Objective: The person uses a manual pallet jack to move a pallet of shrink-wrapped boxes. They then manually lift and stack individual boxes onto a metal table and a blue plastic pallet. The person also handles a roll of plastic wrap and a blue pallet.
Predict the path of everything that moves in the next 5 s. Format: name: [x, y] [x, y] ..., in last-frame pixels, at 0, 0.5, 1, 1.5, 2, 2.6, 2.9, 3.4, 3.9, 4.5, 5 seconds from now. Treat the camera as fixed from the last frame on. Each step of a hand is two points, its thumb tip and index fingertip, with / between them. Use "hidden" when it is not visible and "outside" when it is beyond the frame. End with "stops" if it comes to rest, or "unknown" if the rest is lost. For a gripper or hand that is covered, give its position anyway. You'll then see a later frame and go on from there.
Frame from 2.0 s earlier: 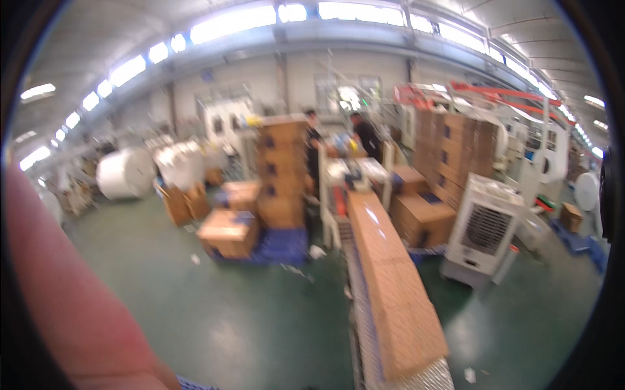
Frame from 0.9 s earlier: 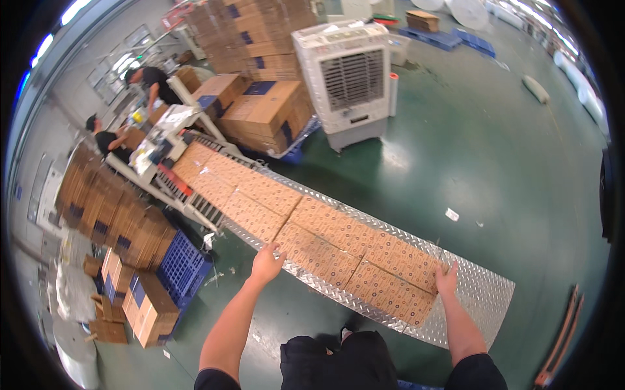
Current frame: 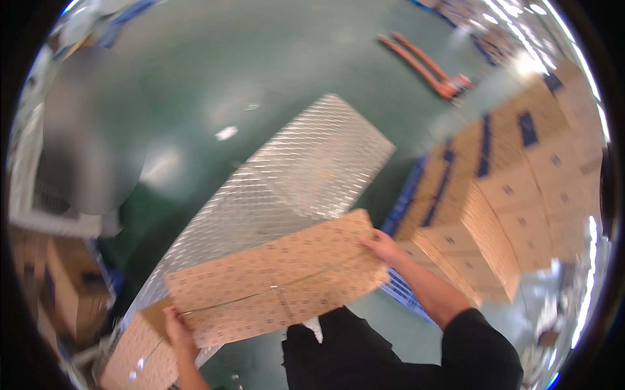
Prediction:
patterned cardboard box: [327, 265] [353, 282] [419, 309] [448, 303] [461, 309] [446, 314] stops
patterned cardboard box: [225, 300] [250, 283] [376, 292] [429, 287] [437, 293] [420, 295] stops
patterned cardboard box: [146, 353] [146, 353] [146, 353] [146, 353] [146, 353] [146, 353] [146, 353] [146, 353] [146, 353] [155, 331] [199, 282]
patterned cardboard box: [135, 384] [135, 384] [135, 384] [135, 384] [135, 384] [135, 384] [135, 384] [135, 384] [135, 384] [128, 357] [168, 347]
left hand: [168, 309]/[178, 304] [213, 272]/[224, 271] [331, 266]/[331, 267] [409, 279]/[403, 272] [424, 289]/[419, 279] [336, 362]/[324, 362] outside [274, 386]/[274, 385] [188, 374]/[186, 371] [126, 324]/[116, 320] [227, 358]/[219, 349]
right hand: [360, 238]/[363, 237] [385, 262]/[369, 265] [440, 313]/[430, 311] [459, 305]/[460, 310] [450, 299]/[459, 304] [378, 336]/[381, 337] [335, 368]/[336, 361] [273, 315]/[280, 310] [182, 303]/[188, 290] [160, 294]/[168, 284] [236, 276]/[254, 276]

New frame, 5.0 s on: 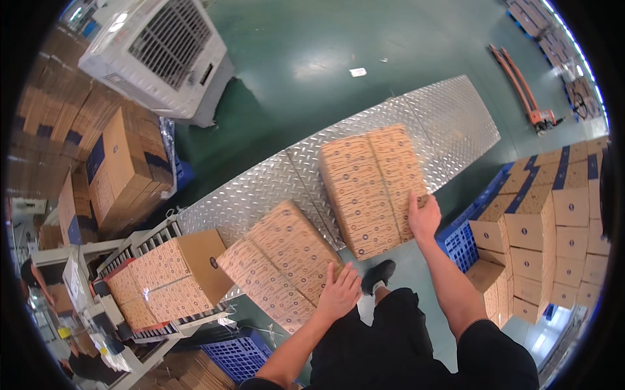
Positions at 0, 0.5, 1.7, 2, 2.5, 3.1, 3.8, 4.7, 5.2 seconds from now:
patterned cardboard box: [373, 190] [375, 199] [423, 260] [453, 315] [496, 361] [530, 339] [517, 333] hidden hidden
patterned cardboard box: [283, 265] [300, 256] [319, 242] [373, 272] [475, 313] [509, 306] [521, 312] [511, 308] [511, 308]
left hand: [356, 291]/[355, 277] [280, 290]/[283, 287] [275, 240]/[289, 241] [355, 263]/[361, 264] [492, 292]/[485, 296] [521, 296]/[516, 290] [505, 339]/[510, 330] [342, 371]/[334, 366] [257, 350]/[258, 347]
right hand: [413, 195]/[424, 201] [416, 209]/[427, 209] [444, 258]/[429, 253] [455, 318]/[446, 311] [475, 369]/[474, 362] [510, 344]/[506, 338] [504, 345]/[500, 349] [438, 308]/[439, 313] [326, 232]/[330, 237]

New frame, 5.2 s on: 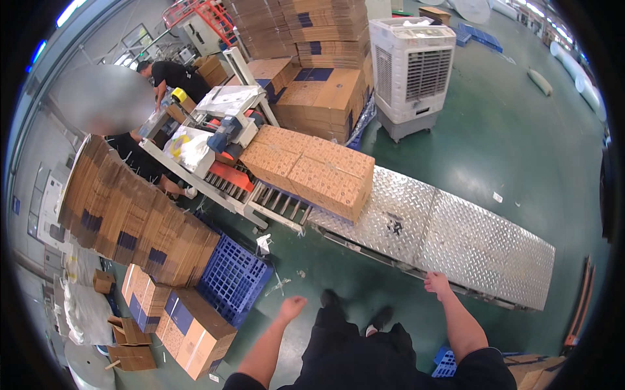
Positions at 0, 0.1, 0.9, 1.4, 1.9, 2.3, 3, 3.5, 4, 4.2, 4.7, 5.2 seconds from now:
patterned cardboard box: [334, 180] [334, 180] [338, 189] [367, 245] [372, 247] [431, 270] [430, 258] [428, 288] outside outside hidden hidden
patterned cardboard box: [273, 156] [273, 156] [278, 155] [317, 153] [346, 186] [391, 218] [392, 215] [411, 236] [463, 353] outside hidden hidden
left hand: [304, 300]/[302, 300] [294, 271]/[295, 272] [278, 177]/[278, 167] [342, 163]/[344, 146] [347, 162]/[342, 154] [386, 203]/[382, 190] [377, 195]/[376, 194] unknown
right hand: [427, 274]/[425, 280] [418, 257]/[416, 262] [362, 167]/[372, 164] [367, 252]/[376, 259] [380, 252]/[386, 256] [448, 273]/[451, 275] [470, 261]/[456, 261] [468, 295]/[458, 287] outside outside unknown

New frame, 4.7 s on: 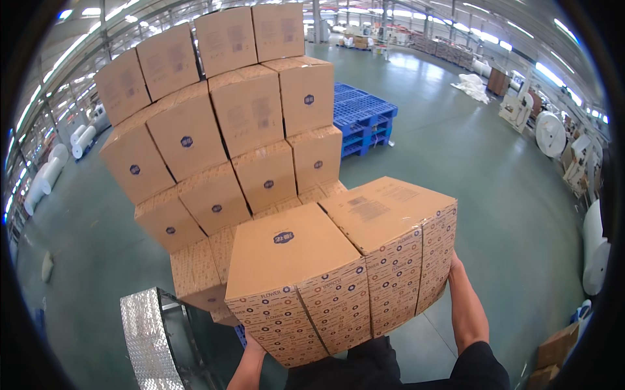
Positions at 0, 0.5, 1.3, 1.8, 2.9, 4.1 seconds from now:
patterned cardboard box: [395, 249] [348, 205] [347, 180] stops
patterned cardboard box: [298, 283] [274, 231] [285, 212] stops
left hand: [243, 313]/[259, 304] [242, 284]/[249, 277] [287, 305]/[289, 307] outside unknown
right hand: [433, 238]/[422, 238] [391, 214]/[381, 216] [380, 218]/[372, 223] [342, 348]/[346, 338] outside unknown

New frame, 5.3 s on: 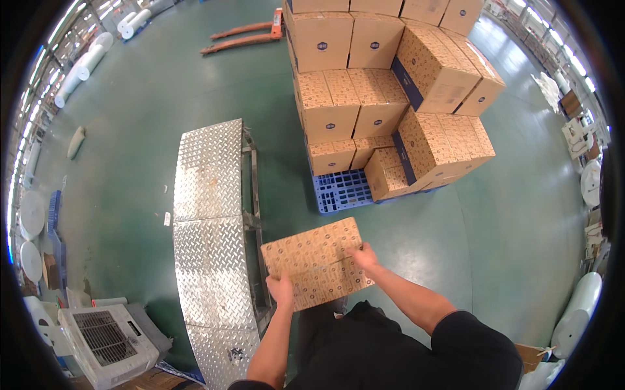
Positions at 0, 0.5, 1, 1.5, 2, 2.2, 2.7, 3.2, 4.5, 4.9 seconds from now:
patterned cardboard box: [314, 263] [344, 201] [340, 196] [340, 186] stops
left hand: [284, 270]/[276, 273] [319, 197]/[310, 201] [324, 190]/[312, 189] [332, 193]/[317, 192] [329, 281]/[324, 288] [326, 294]/[325, 297] [335, 385]/[338, 381] [393, 372]/[395, 366] outside outside
right hand: [347, 249]/[357, 246] [370, 183]/[374, 184] [359, 182]/[372, 180] [358, 182]/[369, 174] [387, 212]/[398, 214] [378, 209]/[390, 210] [291, 305]/[298, 298] [274, 377]/[273, 371] outside outside

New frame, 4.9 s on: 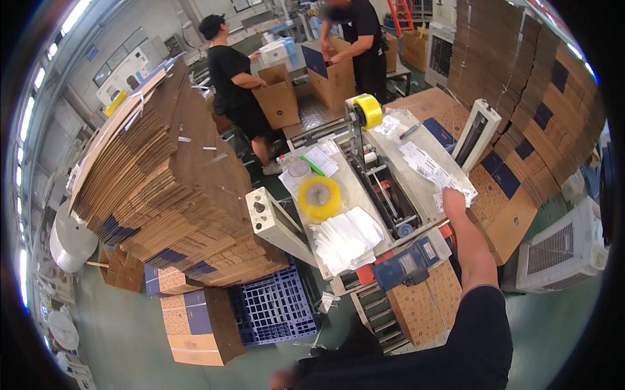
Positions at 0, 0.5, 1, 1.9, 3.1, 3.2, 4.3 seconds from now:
strip of white printed labels: [433, 171] [458, 165] [284, 350] hidden hidden hidden hidden
left hand: [288, 372]/[290, 371] [296, 377]/[298, 377] [289, 382]/[298, 376] outside unknown
right hand: [447, 195]/[446, 196] [489, 153]/[491, 153] [316, 346]/[304, 332] outside unknown

